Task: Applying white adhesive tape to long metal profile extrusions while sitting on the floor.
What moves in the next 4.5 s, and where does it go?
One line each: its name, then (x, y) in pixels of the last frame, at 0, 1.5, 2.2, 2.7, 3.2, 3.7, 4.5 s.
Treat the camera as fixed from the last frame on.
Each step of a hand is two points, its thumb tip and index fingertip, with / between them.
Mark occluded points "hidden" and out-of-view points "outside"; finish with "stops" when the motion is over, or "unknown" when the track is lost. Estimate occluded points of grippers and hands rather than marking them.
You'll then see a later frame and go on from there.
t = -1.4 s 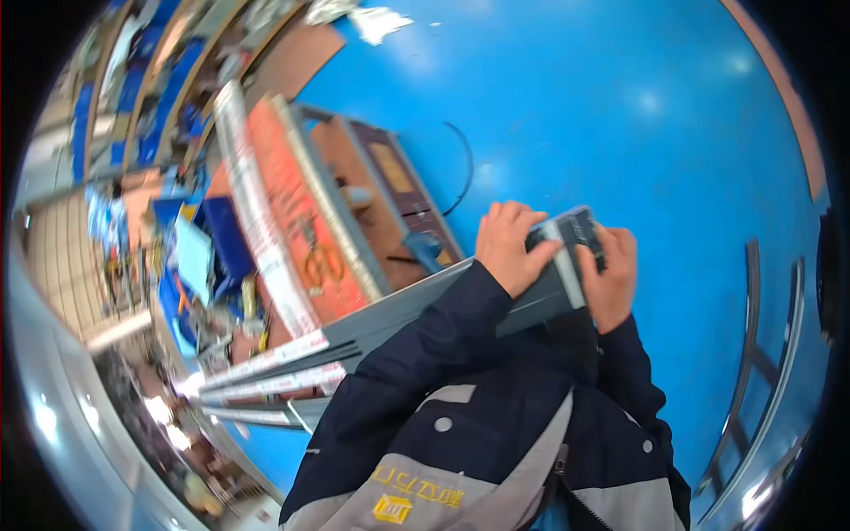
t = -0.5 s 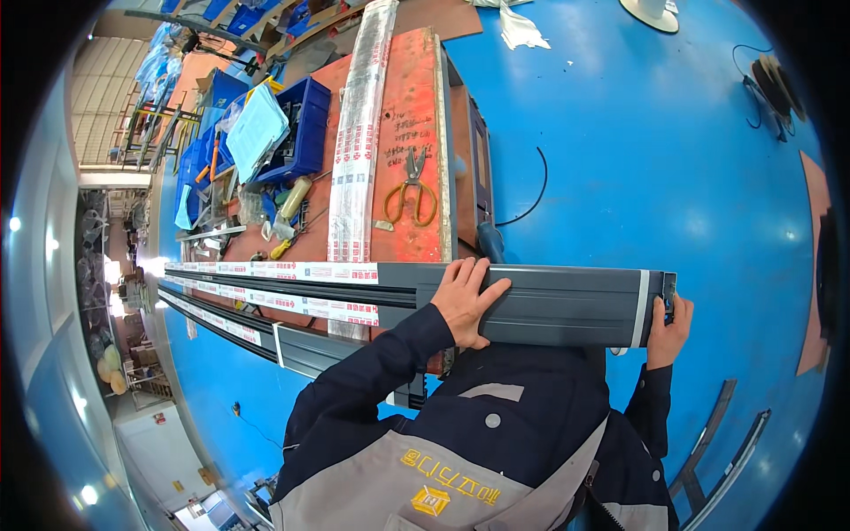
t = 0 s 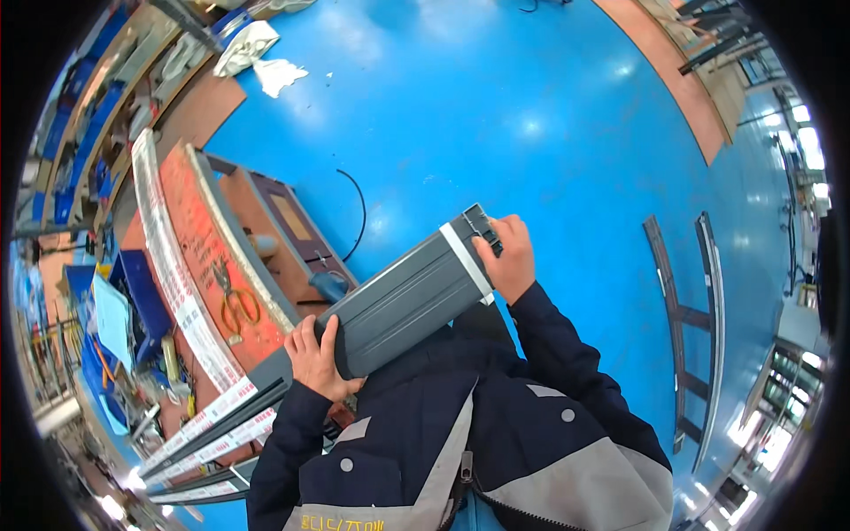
bundle of long dark gray metal profiles: (365, 332) (424, 281) (425, 282) (422, 285) (407, 298) (424, 291) (425, 294)
left hand: (365, 376)/(343, 318) (427, 338)/(407, 280) (429, 339)/(411, 281) (421, 342)/(408, 280) (415, 341)/(409, 277) (413, 340)/(407, 277) (421, 341)/(411, 280)
right hand: (482, 241)/(488, 223) (467, 247)/(477, 224) (469, 244)/(476, 222) (464, 243)/(472, 225) (487, 277)/(500, 244) (488, 291)/(503, 267) (491, 270)/(506, 250)

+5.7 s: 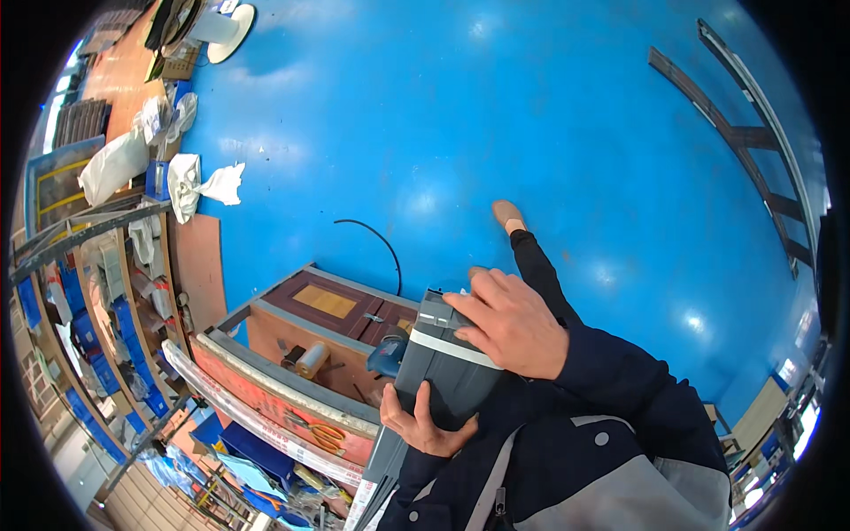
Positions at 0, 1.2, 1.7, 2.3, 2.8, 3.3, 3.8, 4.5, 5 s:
right hand: (466, 326)/(455, 299) (462, 331)/(462, 307) (461, 324)/(460, 300) (455, 327)/(457, 305) (448, 311)/(450, 300) (444, 297)/(458, 299) (516, 330)/(519, 322) (510, 332)/(518, 318) (492, 338)/(495, 317)

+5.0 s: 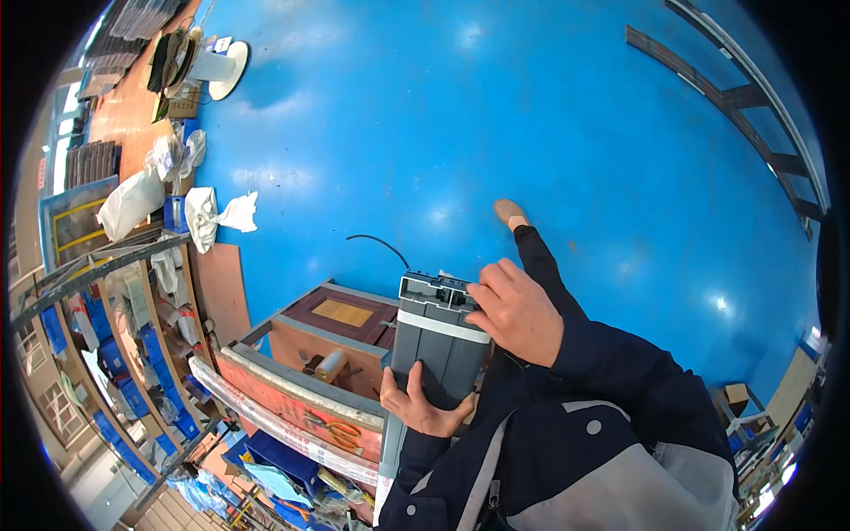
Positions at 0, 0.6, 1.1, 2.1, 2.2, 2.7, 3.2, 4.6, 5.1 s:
bundle of long dark gray metal profiles: (432, 366) (431, 367) (430, 367) (422, 361) (424, 361) (432, 367) (433, 367) (431, 369) (419, 395)
right hand: (477, 316)/(474, 294) (478, 314)/(470, 291) (473, 318)/(467, 292) (444, 300)/(432, 282) (444, 299)/(431, 281) (489, 322)/(476, 282) (496, 324)/(497, 298) (525, 283)/(517, 262) (506, 282)/(506, 284)

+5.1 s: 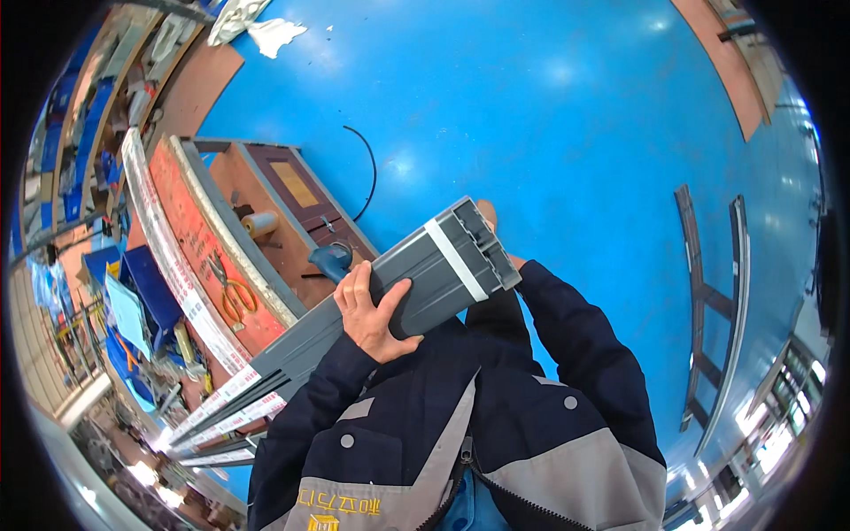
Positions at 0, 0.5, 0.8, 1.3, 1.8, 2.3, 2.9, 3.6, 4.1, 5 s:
bundle of long dark gray metal profiles: (365, 308) (362, 321) (364, 325) (357, 326) (348, 330) (343, 323) (359, 309) (368, 297) (372, 300) (420, 277)
roll of white tape: hidden (443, 214) (428, 191) (414, 175) (450, 266) (471, 299) (497, 318) (497, 323) hidden hidden
left hand: (415, 331)/(407, 279) (419, 340)/(411, 289) (422, 341)/(415, 289) (422, 336)/(413, 284) (423, 328)/(411, 275) (418, 323)/(404, 270) (417, 323)/(402, 269) (463, 292)/(447, 237) (460, 294)/(442, 233) (447, 288)/(424, 225)
right hand: (476, 265)/(472, 266) (432, 212)/(437, 221) (406, 190)/(414, 197) (379, 177)/(387, 185) (427, 257)/(417, 246) (481, 298)/(490, 265) (498, 315)/(508, 296) (493, 316)/(503, 298) (491, 304)/(493, 296) (470, 290)/(472, 277)

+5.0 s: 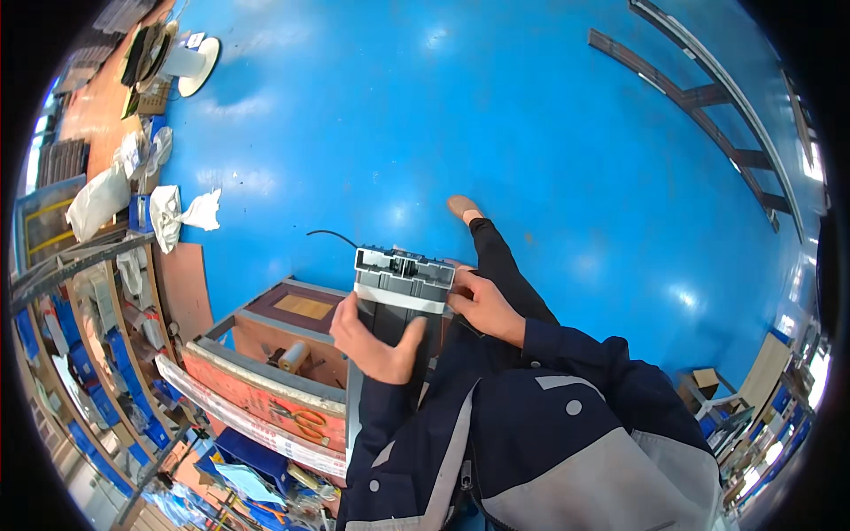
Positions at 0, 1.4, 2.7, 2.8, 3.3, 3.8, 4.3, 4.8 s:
bundle of long dark gray metal profiles: (394, 325) (406, 335) (401, 334) (401, 333) (401, 338) (395, 347) (406, 341) (410, 342)
left hand: (418, 319)/(356, 291) (354, 261)/(357, 253) (364, 266)/(358, 260) (364, 266)/(359, 261) (359, 265)/(355, 257) (362, 262)/(356, 254) (387, 252)/(359, 250) (399, 242)/(366, 242)
right hand: (451, 299)/(445, 288) (444, 298)/(445, 271) (450, 298)/(449, 274) (450, 298)/(448, 274) (446, 295)/(446, 271) (443, 291)/(446, 269) (447, 287)/(445, 267) (436, 274)/(432, 258)

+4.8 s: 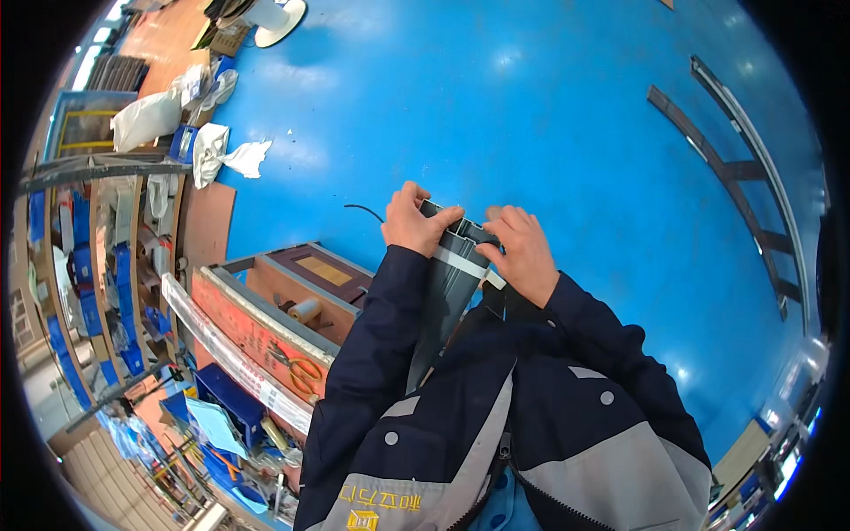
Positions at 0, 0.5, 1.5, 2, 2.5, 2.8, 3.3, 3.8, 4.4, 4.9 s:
bundle of long dark gray metal profiles: (441, 305) (448, 304) (450, 297) (448, 303) (452, 302) (448, 302) (397, 332) (385, 362) (384, 385) (383, 381)
roll of white tape: (495, 280) (495, 280) (493, 276) hidden hidden hidden (517, 200) (462, 204) (518, 255) (506, 223)
left hand: (456, 211)/(424, 205) (468, 216)/(426, 207) (470, 222)/(427, 213) (469, 223)/(424, 214) (469, 223)/(426, 214) (470, 223)/(426, 214) (476, 217)/(432, 210) (453, 250)/(402, 219) (378, 422)/(358, 420) (349, 398)/(339, 397)
right hand: (483, 246)/(484, 230) (485, 243)/(488, 229) (488, 285)/(474, 261) (486, 272)/(478, 270) (474, 257)/(463, 258) (468, 242)/(455, 238) (513, 204)/(515, 186) (468, 233)/(464, 219) (523, 212)/(512, 225) (499, 189)/(492, 197)

